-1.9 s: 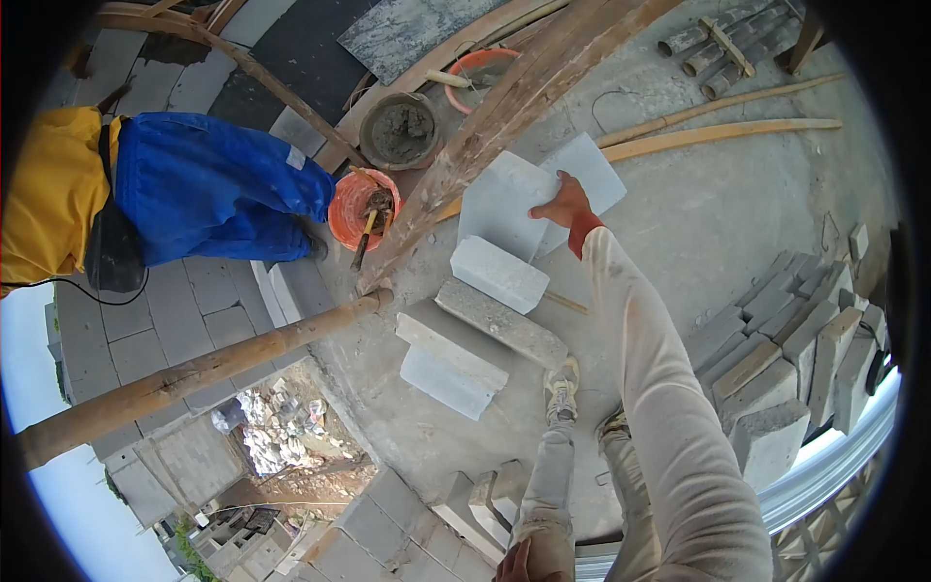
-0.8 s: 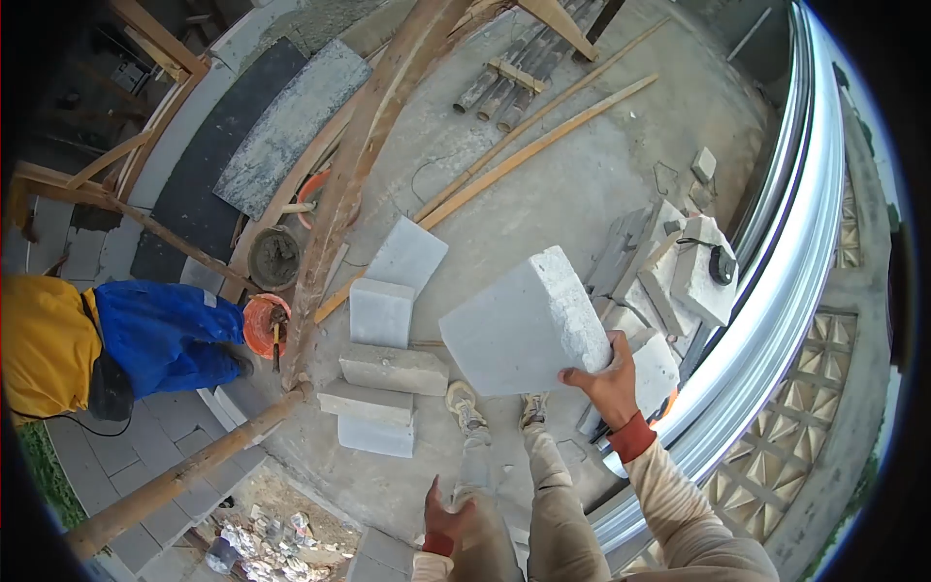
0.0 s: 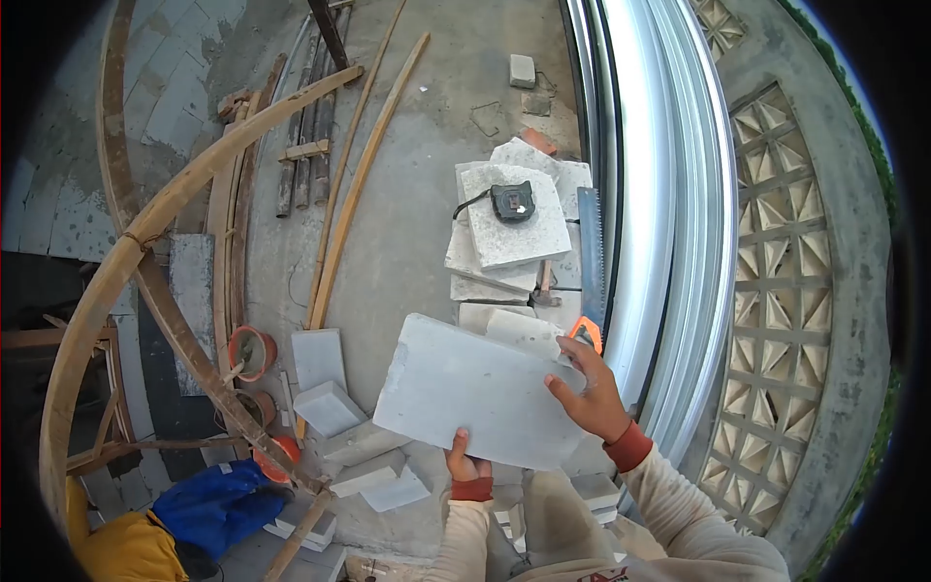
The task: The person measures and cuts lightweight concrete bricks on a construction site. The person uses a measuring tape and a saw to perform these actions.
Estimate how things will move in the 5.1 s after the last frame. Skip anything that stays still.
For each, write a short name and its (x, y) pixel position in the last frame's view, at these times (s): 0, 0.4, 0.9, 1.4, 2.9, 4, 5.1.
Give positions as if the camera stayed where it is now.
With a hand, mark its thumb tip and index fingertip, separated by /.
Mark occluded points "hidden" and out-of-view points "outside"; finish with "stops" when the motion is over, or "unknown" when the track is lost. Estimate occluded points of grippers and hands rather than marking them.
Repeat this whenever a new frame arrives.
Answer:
light grey concrete brick with a broken end: (480, 393) (495, 353) (510, 358) (518, 365) (512, 345) stops
black tape measure with green tape: (512, 202) (512, 202) (512, 202) (512, 202) (512, 202) (515, 208) (437, 436)
left hand: (459, 431)/(455, 414) (490, 377)/(492, 369) (519, 383)/(520, 386) (438, 399)/(426, 396) (412, 335)/(437, 331) (464, 381)/(428, 366) (446, 450)/(455, 417)
right hand: (549, 384)/(565, 337) (573, 345)/(588, 331) (580, 331)/(590, 308) (580, 318)/(584, 307) (591, 269)/(580, 285) (538, 221)/(520, 187) (520, 385)/(523, 368)

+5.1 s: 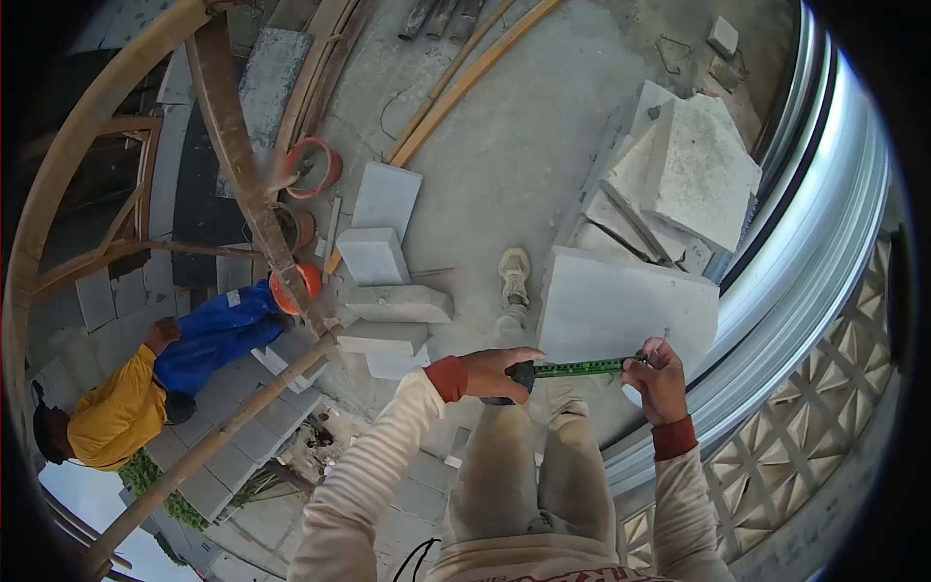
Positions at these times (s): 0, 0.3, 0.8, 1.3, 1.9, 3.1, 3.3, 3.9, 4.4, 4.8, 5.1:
black tape measure with green tape: (516, 377) (483, 306) (507, 267) (506, 267) (513, 269) stops
left hand: (521, 402)/(541, 359) (516, 317)/(513, 298) (537, 277)/(531, 270) (540, 275)/(535, 270) (546, 273)/(539, 268) (549, 272)/(541, 271) (551, 274)/(541, 274) (544, 270)/(537, 275) stops
right hand: (629, 366)/(641, 350) (677, 318)/(680, 309) (686, 304)/(687, 301) (707, 302)/(712, 304) (702, 300)/(707, 303) (698, 301)/(703, 302) (698, 301)/(704, 302) (704, 293)/(702, 294) (705, 288)/(703, 289) (703, 298)/(701, 298) (703, 297)/(702, 298)

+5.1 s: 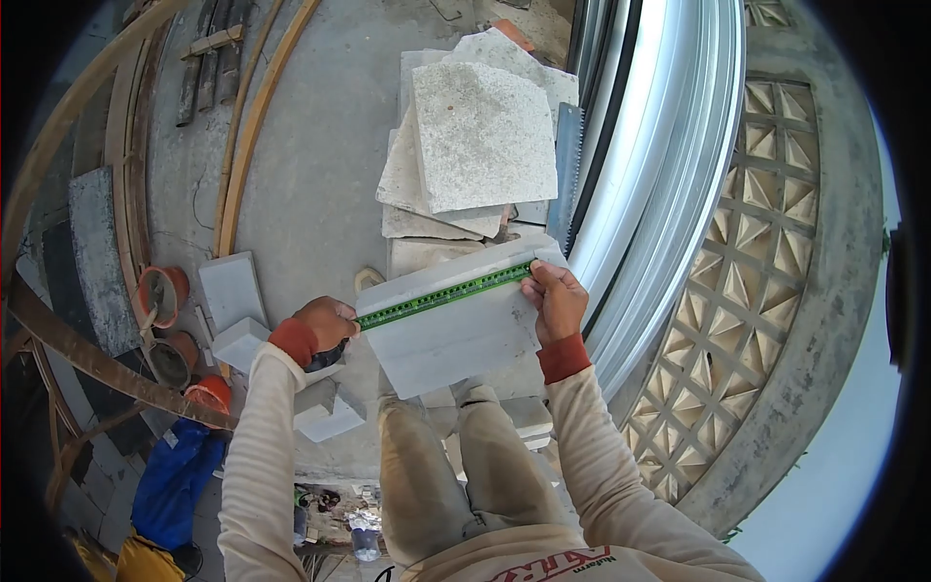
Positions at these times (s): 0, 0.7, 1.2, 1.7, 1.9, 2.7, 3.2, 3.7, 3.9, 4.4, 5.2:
light grey concrete brick with a broken end: (458, 316) (458, 316) (458, 316) (458, 316) (458, 316) (458, 316) (458, 316) (457, 307) (472, 308) (479, 314) (490, 317)
black tape measure with green tape: (329, 348) (374, 418) (374, 410) (373, 411) (370, 413) (409, 402) (485, 114) stops
hand saw with orange handle: (566, 180) (566, 180) (566, 180) (566, 180) (566, 180) (566, 180) (584, 203) (619, 241) (632, 252) (638, 290) (648, 367)
left hand: (355, 325)/(353, 326) (394, 404)/(391, 399) (395, 398)/(388, 391) (393, 398)/(388, 395) (390, 395)/(386, 396) (442, 423)/(428, 362) (518, 127)/(527, 82) (365, 320)/(347, 314) (371, 324)/(363, 319) (404, 300)/(382, 291) (501, 317)/(492, 285)
right hand: (537, 264)/(538, 264) (551, 349)/(552, 349) (552, 344)/(551, 342) (549, 342)/(550, 341) (547, 337)/(548, 337) (564, 362)/(558, 361) (536, 311)/(541, 295) (588, 312)/(591, 307) (594, 316)/(594, 310) (585, 348)/(592, 346) (597, 439)/(600, 432)

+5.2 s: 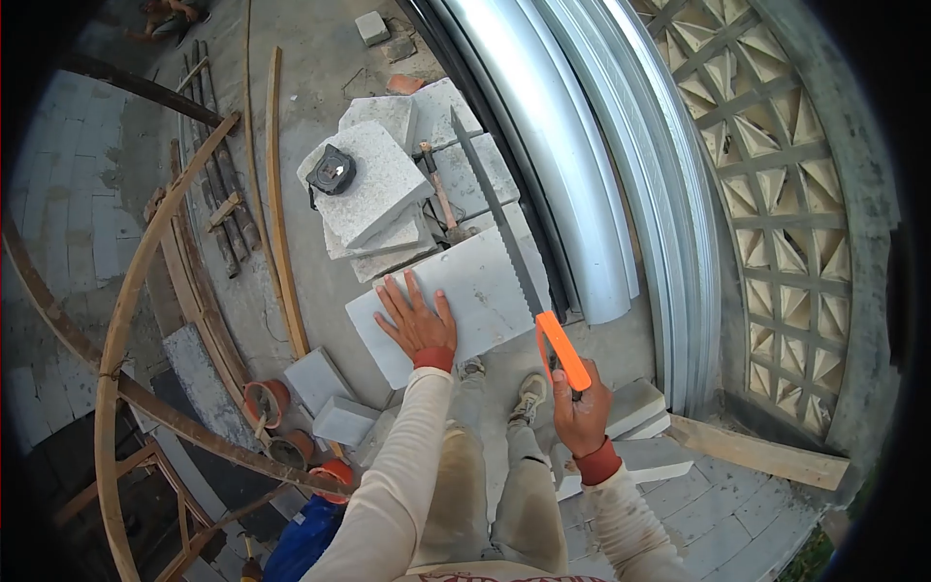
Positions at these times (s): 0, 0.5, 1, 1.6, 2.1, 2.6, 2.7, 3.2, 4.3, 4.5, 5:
hand saw with orange handle: (512, 255) (502, 272) (495, 272) (518, 316) (539, 360) (547, 369) (546, 368) (546, 381) (535, 343) (548, 373) (552, 377)
left hand: (437, 296)/(405, 273) (437, 297)/(406, 276) (437, 298)/(406, 277) (443, 296)/(407, 276) (442, 293)/(405, 277) (445, 291)/(410, 273) (455, 277)/(425, 259) (470, 249)/(449, 247) stops
right hand: (557, 373)/(564, 364) (548, 369)/(555, 356) (539, 370)/(547, 358) (558, 412)/(565, 404) (565, 444)/(572, 437) (574, 452)/(582, 447) (571, 452)/(579, 447) (578, 465)/(584, 461) (566, 433)/(574, 432) (575, 460)/(581, 457) (574, 461)/(579, 457)

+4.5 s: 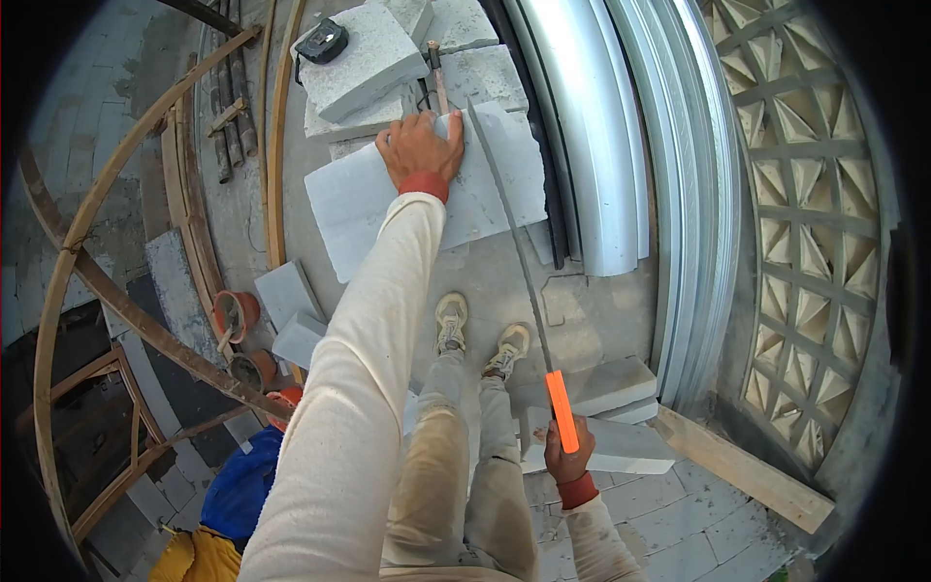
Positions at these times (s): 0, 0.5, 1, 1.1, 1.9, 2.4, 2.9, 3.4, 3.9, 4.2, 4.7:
hand saw with orange handle: (527, 274) (529, 282) (522, 266) (515, 232) (517, 245) (509, 211) (502, 201) (481, 129) (481, 128) (488, 153) (474, 115)
left hand: (456, 116)/(433, 119) (456, 117)/(434, 117) (457, 117)/(435, 116) (458, 118)/(435, 117) (458, 117)/(438, 117) (460, 117)/(442, 115) (425, 140)/(403, 120) stops
right hand: (546, 416)/(555, 414) (545, 419)/(552, 415) (542, 405)/(551, 404) (539, 384)/(546, 383) (536, 385)/(542, 385) (528, 364)/(538, 369) (511, 359)/(529, 353) (513, 301)/(530, 307) (493, 277)/(513, 285) (495, 332)/(513, 337) (478, 248)/(503, 261)

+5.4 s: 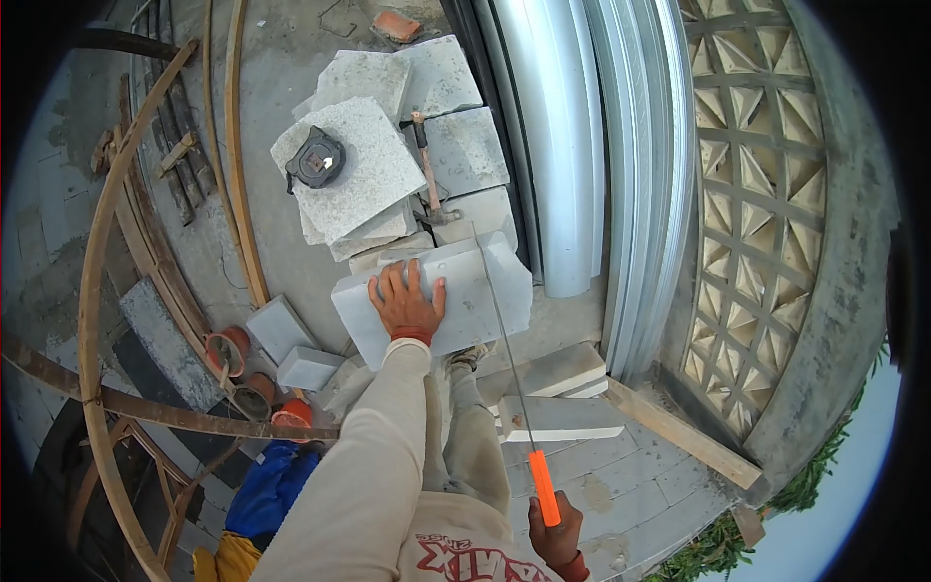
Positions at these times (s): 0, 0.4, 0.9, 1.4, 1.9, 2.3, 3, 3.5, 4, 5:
hand saw with orange handle: (514, 371) (501, 322) (488, 269) (493, 279) (509, 364) (504, 334) (507, 340) (503, 322) (504, 344) (514, 413)
right hand: (528, 493)/(536, 494) (521, 450)/(530, 451) (508, 366)/(519, 365) (503, 383)/(518, 360) (522, 457)/(536, 435) (516, 411)/(529, 389) (514, 413)/(528, 390) (513, 398)/(526, 375) (512, 426)/(526, 405) (521, 493)/(533, 475)

